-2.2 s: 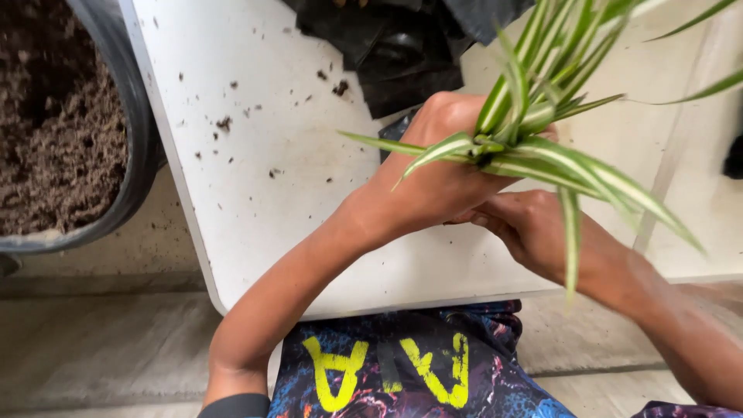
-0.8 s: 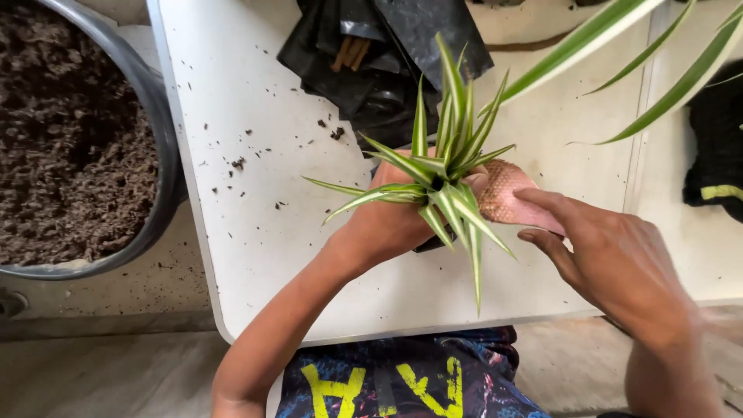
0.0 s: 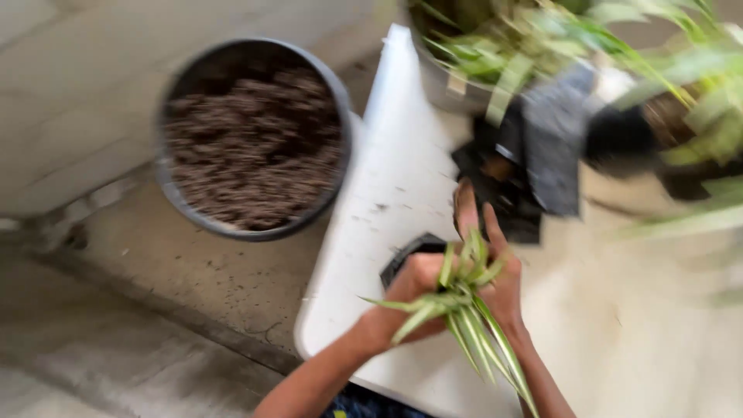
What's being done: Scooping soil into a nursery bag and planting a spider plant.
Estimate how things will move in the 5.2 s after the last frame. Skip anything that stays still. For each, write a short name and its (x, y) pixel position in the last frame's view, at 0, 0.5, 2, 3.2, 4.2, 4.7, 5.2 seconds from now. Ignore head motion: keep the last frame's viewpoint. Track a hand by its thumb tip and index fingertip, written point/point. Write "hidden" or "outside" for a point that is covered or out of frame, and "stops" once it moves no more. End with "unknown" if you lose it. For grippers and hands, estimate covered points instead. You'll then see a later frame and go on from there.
spider plant: (459, 296) (411, 287) (446, 268) (362, 290) (377, 298) (372, 306) (367, 309)
pink plastic scoop: (467, 211) (370, 159) (291, 118) (452, 257) (453, 250) (430, 263) (425, 254)
open black nursery bag: (416, 265) (402, 258) stops
left hand: (479, 300)/(467, 298) (432, 281)/(410, 287) (437, 272)/(451, 259) (387, 292)/(427, 297) (413, 289)/(429, 304) (401, 309)/(421, 316) (405, 311)/(424, 316)
right hand: (461, 263)/(492, 211) (395, 186)/(398, 134) (308, 126)/(300, 103) (473, 289)/(470, 246) (483, 279)/(479, 247) (465, 281)/(465, 267) (463, 284)/(448, 254)

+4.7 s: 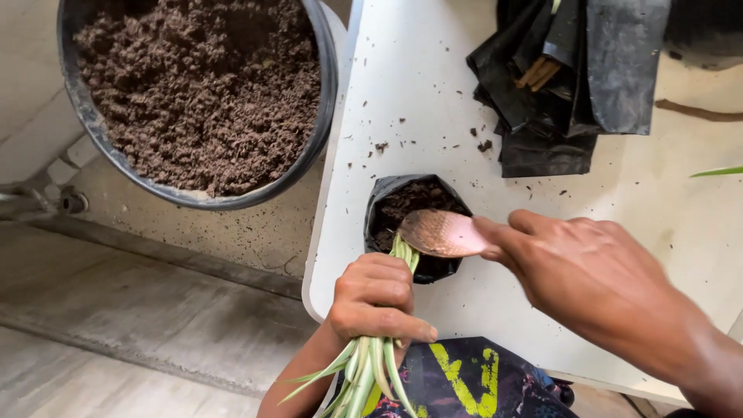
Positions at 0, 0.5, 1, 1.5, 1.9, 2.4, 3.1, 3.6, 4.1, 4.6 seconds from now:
spider plant: (377, 337) (372, 336) (398, 328) (400, 322) (408, 336) (454, 308) (417, 257) (413, 254) (429, 320) (415, 318)
pink plastic scoop: (447, 235) (439, 223) (444, 222) (447, 226) (458, 231) (450, 218) (424, 216) (434, 209) (452, 204) (462, 224)
left hand: (412, 345)/(440, 332) (418, 340)/(443, 331) (440, 333)/(465, 314) (436, 320)/(462, 295) (448, 344)/(471, 309) (530, 327)/(550, 347) (514, 326)/(502, 327) (521, 327)/(516, 338) (457, 324)/(509, 322) (451, 329)/(480, 291)
right hand: (491, 254)/(490, 234) (490, 256)/(468, 219) (500, 277)/(475, 223) (465, 281)/(461, 236) (495, 276)/(478, 239) (513, 238)/(471, 216) (499, 235)/(459, 217) (509, 230)/(459, 209) (499, 240)/(470, 188) (528, 258)/(493, 204)

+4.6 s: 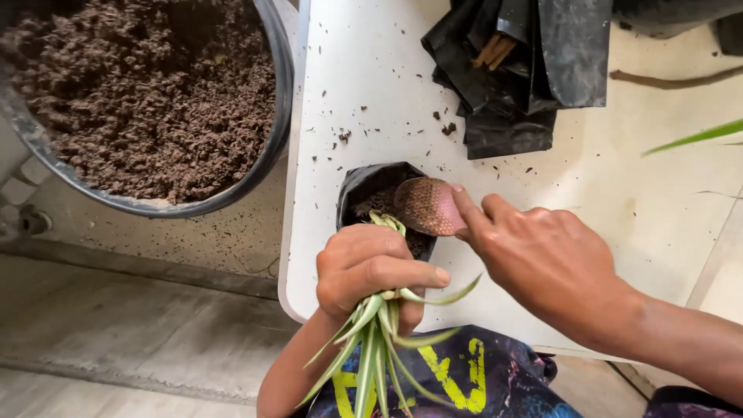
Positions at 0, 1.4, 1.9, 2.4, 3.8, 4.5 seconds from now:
spider plant: (380, 308) (370, 299) (368, 293) (370, 294) (356, 293) (342, 289)
pink plastic scoop: (432, 208) (428, 201) (443, 237) (446, 215) (423, 248) (420, 192)
left hand: (413, 315)/(444, 273) (408, 319)/(429, 278) (403, 308)/(429, 273) (408, 313)/(431, 276) (400, 294)/(414, 273) (381, 297)/(397, 281)
right hand: (499, 236)/(460, 184) (501, 204)/(483, 206) (513, 257)/(487, 238) (516, 232)/(480, 208) (493, 259)/(460, 235) (473, 205)/(445, 164)

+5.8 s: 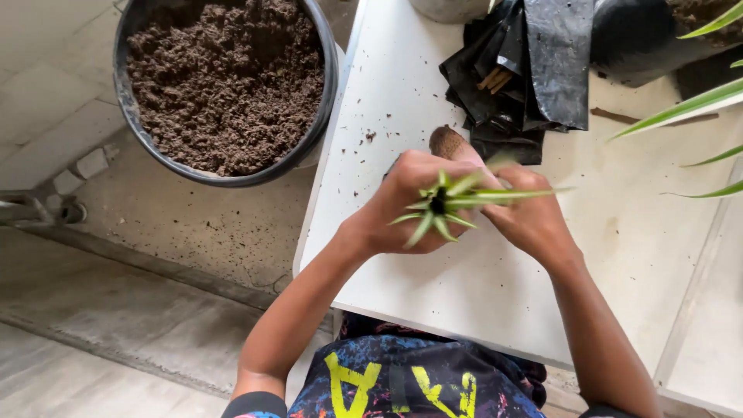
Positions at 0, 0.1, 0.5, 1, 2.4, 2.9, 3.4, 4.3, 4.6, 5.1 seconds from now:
spider plant: (441, 203) (466, 202) (445, 211) (435, 213) (435, 213) (444, 213) (485, 177) (406, 179) (431, 225) (433, 256)
pink plastic scoop: (457, 153) (443, 140) (432, 130) (463, 166) (430, 122) (405, 97) (279, 65) (245, 117) (277, 92) (407, 145)
left hand: (483, 199)/(485, 204) (503, 208)/(501, 201) (482, 229)/(465, 179) (428, 207)/(400, 170) (396, 221)/(352, 191) (409, 217)/(400, 183) (418, 203)/(433, 185) (391, 202)/(411, 206) (388, 233)/(426, 203) (433, 252)/(429, 237)
right hand: (466, 193)/(483, 193) (464, 188)/(471, 177) (443, 161)/(451, 164) (437, 155)/(446, 169) (422, 165)/(427, 175) (415, 132)/(415, 104) (308, 67)/(310, 61) (267, 121)/(261, 106) (299, 103)/(294, 79) (430, 159)/(438, 141)

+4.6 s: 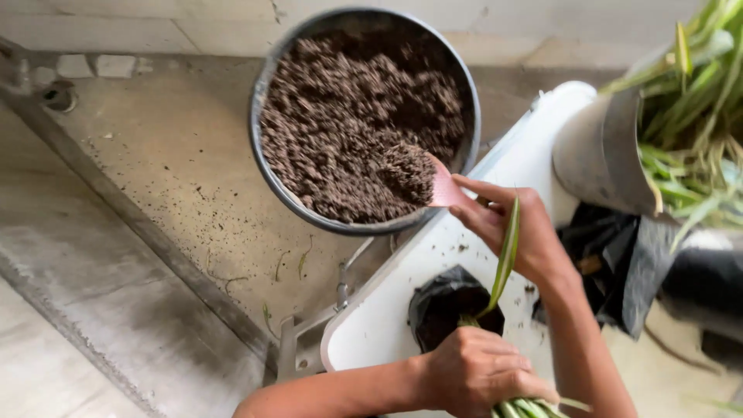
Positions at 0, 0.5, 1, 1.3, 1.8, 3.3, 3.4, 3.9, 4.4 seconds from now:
spider plant: (499, 372) (488, 393) (495, 383) (495, 369) (500, 405) (495, 405) (493, 404) (495, 396) (501, 390)
pink plastic scoop: (432, 183) (511, 288) (517, 298) (511, 292) (507, 307) (521, 327) (525, 325) (500, 308) (507, 329)
left hand: (525, 415)/(554, 390) outside (506, 357)/(510, 342) (495, 356)/(491, 332) (511, 379)/(526, 370) (511, 388)/(527, 400) (508, 387)/(526, 399) (502, 385)/(519, 392) (445, 363)/(496, 364)
right hand: (453, 210)/(451, 181) (533, 317)/(542, 301) (541, 332)/(542, 297) (534, 336)/(539, 299) (523, 345)/(533, 312) (553, 367)/(564, 358) (560, 368)/(568, 350) (546, 347)/(536, 325) (542, 388)/(532, 347)

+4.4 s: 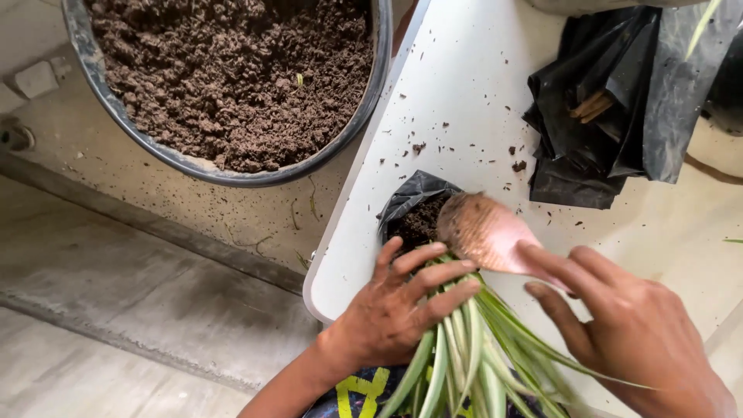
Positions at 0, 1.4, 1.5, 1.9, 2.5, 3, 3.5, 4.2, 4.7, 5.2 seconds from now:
spider plant: (464, 325) (438, 313) (438, 313) (438, 313) (438, 313) (438, 313) (438, 313) (438, 313) (543, 316) outside
pink plastic scoop: (488, 235) (467, 243) (456, 236) (460, 238) (477, 245) (472, 249) (491, 250) (553, 241) (653, 259) (661, 265)
left hand: (423, 293)/(471, 284) (396, 234)/(389, 200) (408, 217)/(404, 195) (407, 201)/(407, 192) (431, 209)/(429, 168) (432, 217)/(435, 203) (469, 209)/(481, 197) (416, 260)/(447, 215) (491, 257)/(480, 253) (483, 240)/(508, 257)
right hand: (539, 290)/(520, 246) (554, 295)/(499, 244) (551, 290)/(489, 238) (558, 286)/(491, 240) (563, 302)/(508, 254) (568, 322)/(503, 260) (581, 344)/(522, 267) (604, 306)/(585, 256) (696, 334)/(687, 288) (674, 337)/(714, 298)

